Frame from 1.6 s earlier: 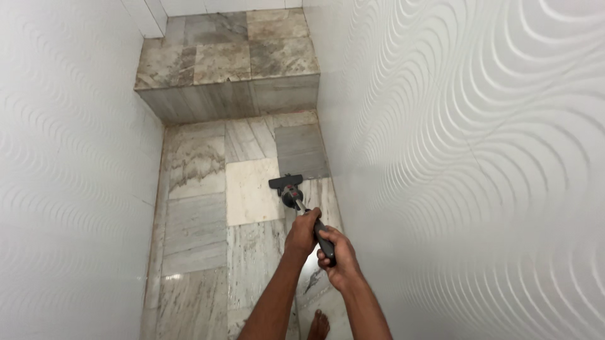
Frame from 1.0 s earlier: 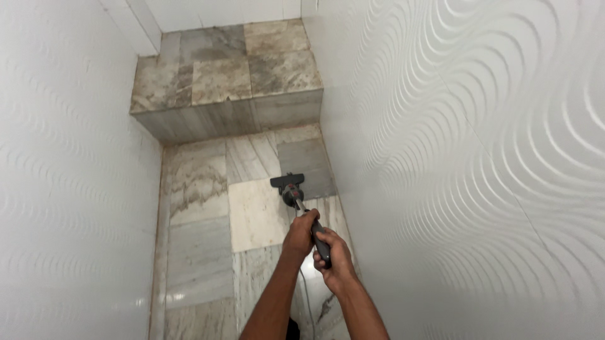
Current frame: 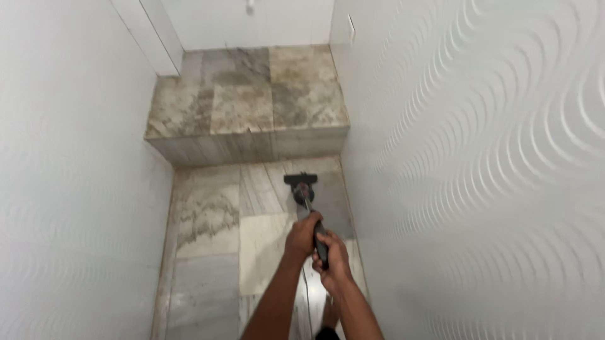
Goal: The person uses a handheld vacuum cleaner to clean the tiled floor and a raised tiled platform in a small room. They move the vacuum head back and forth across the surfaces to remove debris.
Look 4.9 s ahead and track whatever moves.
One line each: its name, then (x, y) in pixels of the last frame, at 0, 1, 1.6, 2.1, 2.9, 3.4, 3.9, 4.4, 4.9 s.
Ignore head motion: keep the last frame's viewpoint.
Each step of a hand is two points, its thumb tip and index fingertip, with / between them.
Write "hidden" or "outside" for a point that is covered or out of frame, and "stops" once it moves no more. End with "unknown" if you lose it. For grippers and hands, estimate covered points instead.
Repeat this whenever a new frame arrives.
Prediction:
black stick vacuum cleaner: (305, 198) (306, 159) (308, 156) (319, 173) (317, 224) (339, 260) (368, 303) outside outside
left hand: (318, 230)/(319, 219) (316, 185)/(324, 171) (326, 182)/(333, 170) (341, 196)/(344, 182) (336, 247)/(335, 227) (374, 287)/(362, 263) (389, 330)/(381, 307) outside outside
right hand: (320, 238)/(320, 237) (326, 177)/(324, 177) (332, 178)/(337, 173) (349, 191)/(352, 184) (353, 247)/(353, 242) (391, 292)/(388, 289) outside outside outside

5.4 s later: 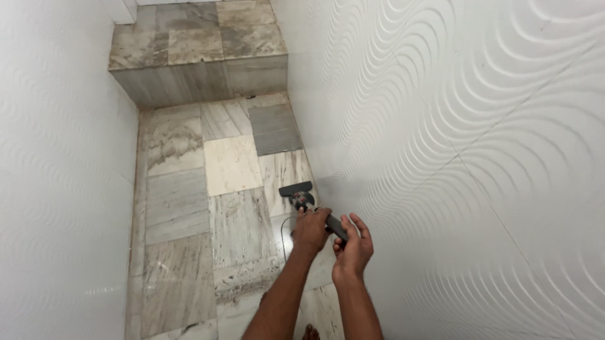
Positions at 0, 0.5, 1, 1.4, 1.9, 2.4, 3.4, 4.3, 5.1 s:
black stick vacuum cleaner: (304, 205) (310, 251) (313, 301) outside outside outside outside (331, 295) (326, 236)
left hand: (332, 230)/(329, 212) (346, 267)/(341, 247) (353, 332)/(351, 307) outside outside outside outside (381, 324)/(375, 302) (351, 266)/(354, 254)
right hand: (344, 222)/(350, 216) (362, 263)/(364, 259) outside outside outside outside outside (405, 339)/(401, 338) (373, 285)/(370, 277)

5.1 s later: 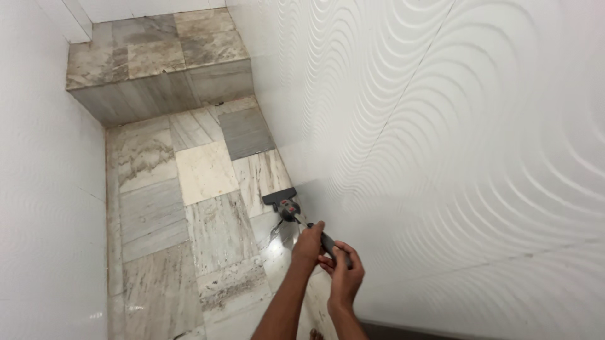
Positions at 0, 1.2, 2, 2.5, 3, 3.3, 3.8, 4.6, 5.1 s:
black stick vacuum cleaner: (293, 213) (263, 140) (267, 114) (246, 94) (238, 82) (243, 75) (241, 64) (218, 59) (214, 59)
left hand: (322, 240)/(323, 229) (287, 168)/(287, 156) (286, 140)/(285, 128) (265, 119)/(266, 111) (257, 108)/(259, 99) (260, 102)/(261, 94) (257, 90)/(257, 83) (233, 88)/(233, 74) (230, 86)/(231, 73)
right hand: (338, 248)/(335, 242) (294, 157)/(292, 156) (291, 119)/(289, 120) (268, 104)/(267, 105) (258, 88)/(258, 90) (260, 79)/(260, 81) (257, 71)/(256, 74) (233, 67)/(236, 71) (227, 66)/(231, 73)

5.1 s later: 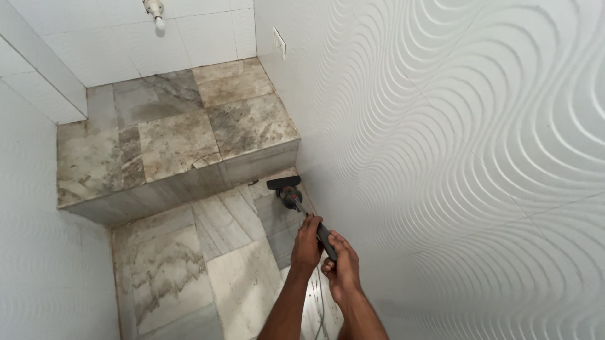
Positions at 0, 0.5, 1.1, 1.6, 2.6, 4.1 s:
black stick vacuum cleaner: (295, 201) (314, 246) (338, 276) (337, 319) outside outside
left hand: (320, 239)/(320, 218) (332, 270)/(335, 252) (349, 292)/(352, 279) (339, 336)/(346, 332) outside outside
right hand: (332, 238)/(329, 234) (350, 274)/(341, 281) (393, 312)/(373, 319) outside outside outside

